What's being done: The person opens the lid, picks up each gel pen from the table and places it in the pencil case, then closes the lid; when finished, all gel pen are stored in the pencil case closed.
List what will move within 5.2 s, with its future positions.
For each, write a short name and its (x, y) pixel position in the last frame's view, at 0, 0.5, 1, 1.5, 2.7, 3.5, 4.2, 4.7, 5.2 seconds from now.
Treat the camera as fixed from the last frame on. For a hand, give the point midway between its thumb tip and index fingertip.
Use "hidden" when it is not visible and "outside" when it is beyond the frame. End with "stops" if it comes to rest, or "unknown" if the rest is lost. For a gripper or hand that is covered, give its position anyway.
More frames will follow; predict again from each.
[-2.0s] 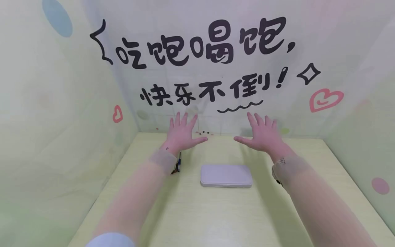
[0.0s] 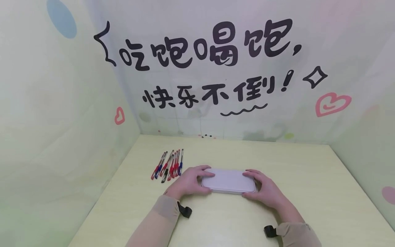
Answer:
red gel pen: (158, 167) (158, 167) (158, 167) (158, 167) (158, 167) (160, 163) (161, 160) (161, 160) (172, 152)
left hand: (214, 185) (214, 185) (213, 179) (209, 166) (209, 159) (159, 158) (160, 166) (159, 164) (174, 154)
right hand: (244, 185) (244, 185) (244, 184) (249, 177) stops

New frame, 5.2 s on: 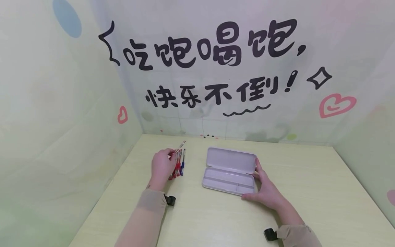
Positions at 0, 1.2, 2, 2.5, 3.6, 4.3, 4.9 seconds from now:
red gel pen: (175, 152) (222, 176) (223, 181) stops
blue gel pen: (164, 163) (164, 163) (164, 163) (164, 163) (164, 163) (163, 161) (176, 155)
left hand: (176, 154) (224, 179) (224, 179) (196, 156) (162, 160) (162, 165) (179, 156)

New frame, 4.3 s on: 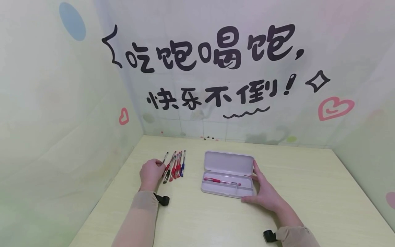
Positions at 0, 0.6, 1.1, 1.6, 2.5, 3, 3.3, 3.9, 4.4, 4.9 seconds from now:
blue gel pen: (164, 161) (177, 155) (199, 159) (219, 171) (223, 182) stops
left hand: (162, 166) (179, 158) (200, 160) (219, 173) (225, 182) (215, 170) (197, 160) (171, 160) (169, 165) (170, 167)

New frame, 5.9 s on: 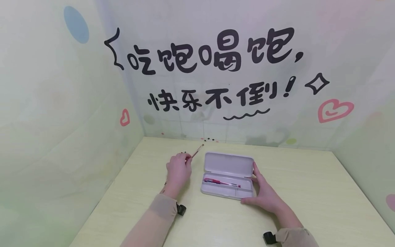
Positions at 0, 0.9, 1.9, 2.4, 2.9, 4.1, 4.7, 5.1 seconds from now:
red gel pen: (192, 156) (224, 177) (225, 184) stops
black gel pen: (170, 171) (170, 171) (170, 171) (170, 171) hidden (173, 166) (178, 161) (195, 163)
left hand: (192, 159) (222, 179) (223, 180) (198, 162) (178, 160) (172, 166) (182, 161) (202, 161)

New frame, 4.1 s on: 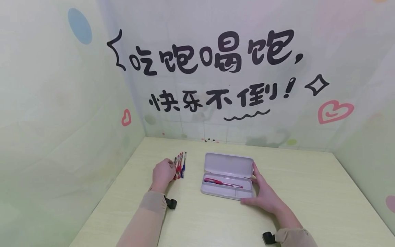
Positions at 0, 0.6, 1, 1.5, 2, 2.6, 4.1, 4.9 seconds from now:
black gel pen: (173, 165) (178, 161) (196, 163) (220, 172) (229, 183) stops
left hand: (173, 166) (182, 161) (202, 161) (226, 174) (233, 185) (229, 179) (175, 163) (175, 165)

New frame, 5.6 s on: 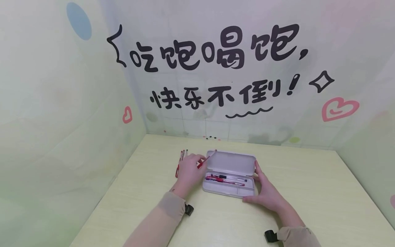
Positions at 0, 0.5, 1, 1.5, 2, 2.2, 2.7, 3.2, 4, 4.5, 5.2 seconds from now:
red gel pen: (203, 161) (224, 171) (231, 180) (229, 180) stops
red gel pen: (180, 164) (180, 164) (180, 164) (180, 164) (180, 164) (180, 164) (180, 164) (180, 162) (180, 161) (195, 158) (225, 172)
left hand: (207, 162) (227, 173) (232, 181) (227, 174) (198, 158) (189, 157) (179, 160) (178, 163) (180, 165) (197, 160) (225, 174)

